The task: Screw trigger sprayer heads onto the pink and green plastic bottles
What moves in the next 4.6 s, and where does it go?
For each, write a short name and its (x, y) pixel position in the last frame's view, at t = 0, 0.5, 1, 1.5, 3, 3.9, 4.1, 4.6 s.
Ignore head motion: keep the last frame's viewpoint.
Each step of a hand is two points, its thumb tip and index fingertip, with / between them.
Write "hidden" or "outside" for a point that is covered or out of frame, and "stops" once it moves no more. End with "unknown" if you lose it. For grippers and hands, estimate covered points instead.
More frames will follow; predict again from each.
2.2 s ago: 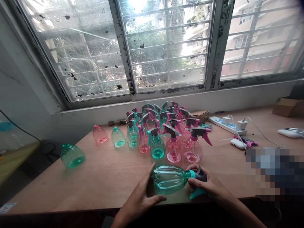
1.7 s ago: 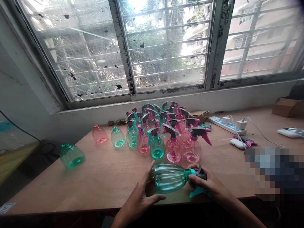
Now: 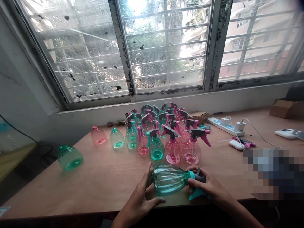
left hand: (162, 199)/(151, 162) (163, 199)/(152, 162) (164, 204)/(153, 164) (163, 201)/(154, 163) (163, 198)/(154, 162) (163, 198)/(154, 162) (159, 192)/(154, 163) (158, 194)/(154, 164)

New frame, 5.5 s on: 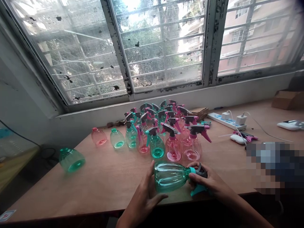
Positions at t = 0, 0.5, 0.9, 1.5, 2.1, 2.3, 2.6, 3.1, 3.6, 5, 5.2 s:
left hand: (163, 194)/(153, 161) (163, 194)/(152, 161) (164, 195)/(154, 160) (163, 195)/(155, 162) (161, 193)/(153, 161) (165, 198)/(154, 161) (164, 200)/(153, 162) (164, 199)/(154, 160) (163, 201)/(155, 163) (163, 199)/(154, 163) (159, 195)/(155, 164)

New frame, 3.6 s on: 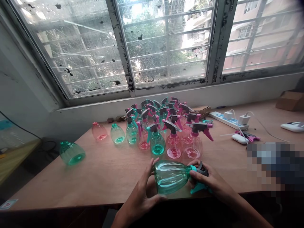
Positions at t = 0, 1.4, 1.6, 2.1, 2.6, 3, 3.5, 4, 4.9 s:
left hand: (162, 196)/(155, 159) (162, 195)/(154, 159) (158, 190)/(155, 160) (162, 196)/(154, 160) (163, 197)/(158, 162) (161, 196)/(155, 160) (158, 189)/(157, 161) (162, 195)/(159, 161) (162, 194)/(158, 160)

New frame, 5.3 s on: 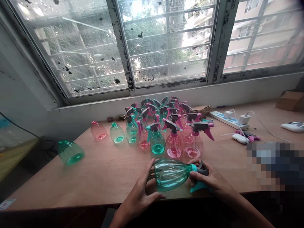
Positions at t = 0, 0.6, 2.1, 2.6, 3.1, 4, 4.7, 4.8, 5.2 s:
green plastic bottle: (171, 175) (169, 173) (171, 175) (170, 175) (170, 175) (171, 174) (171, 177) (170, 177) (168, 184)
teal and grey trigger sprayer: (202, 172) (202, 173) (203, 172) (202, 173) (201, 173) (202, 175) (207, 193) (206, 186) (204, 190)
left hand: (162, 197)/(154, 158) (162, 190)/(155, 158) (158, 188)/(154, 159) (160, 192)/(154, 157) (163, 190)/(154, 157) (161, 187)/(154, 159) (157, 189)/(154, 174) (157, 199)/(153, 172) (155, 201)/(148, 174)
right hand: (190, 171)/(189, 165) (189, 173)/(188, 166) (191, 170)/(190, 166) (190, 171)/(190, 167) (190, 172)/(190, 170) (190, 171)/(190, 174) (192, 170)/(197, 190) (192, 179)/(193, 187) (189, 182)/(191, 191)

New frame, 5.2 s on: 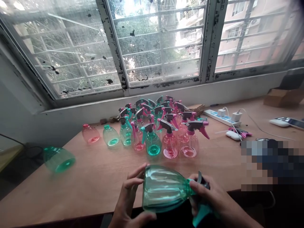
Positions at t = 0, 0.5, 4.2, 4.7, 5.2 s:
green plastic bottle: (165, 189) (154, 200) (135, 154) stops
teal and grey trigger sprayer: (202, 192) (197, 205) (132, 134) stops
green plastic bottle: (111, 136) (111, 136) (115, 166) (151, 185) (156, 185)
teal and grey trigger sprayer: hidden hidden (209, 143) (221, 153) (243, 172)
left hand: (151, 210)/(143, 179) (152, 213)/(145, 175) (125, 168)/(108, 157) (149, 190)/(145, 169) (157, 195)/(149, 167)
right hand: (187, 185)/(189, 194) (183, 218)/(177, 197) (204, 147)/(201, 137) unknown

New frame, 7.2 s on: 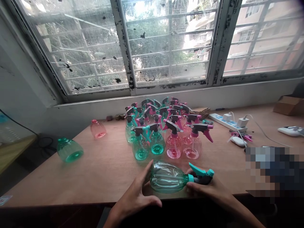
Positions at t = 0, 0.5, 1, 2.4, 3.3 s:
left hand: (162, 203)/(154, 158) (162, 202)/(155, 159) (159, 195)/(153, 158) (160, 201)/(152, 158) (160, 203)/(153, 161)

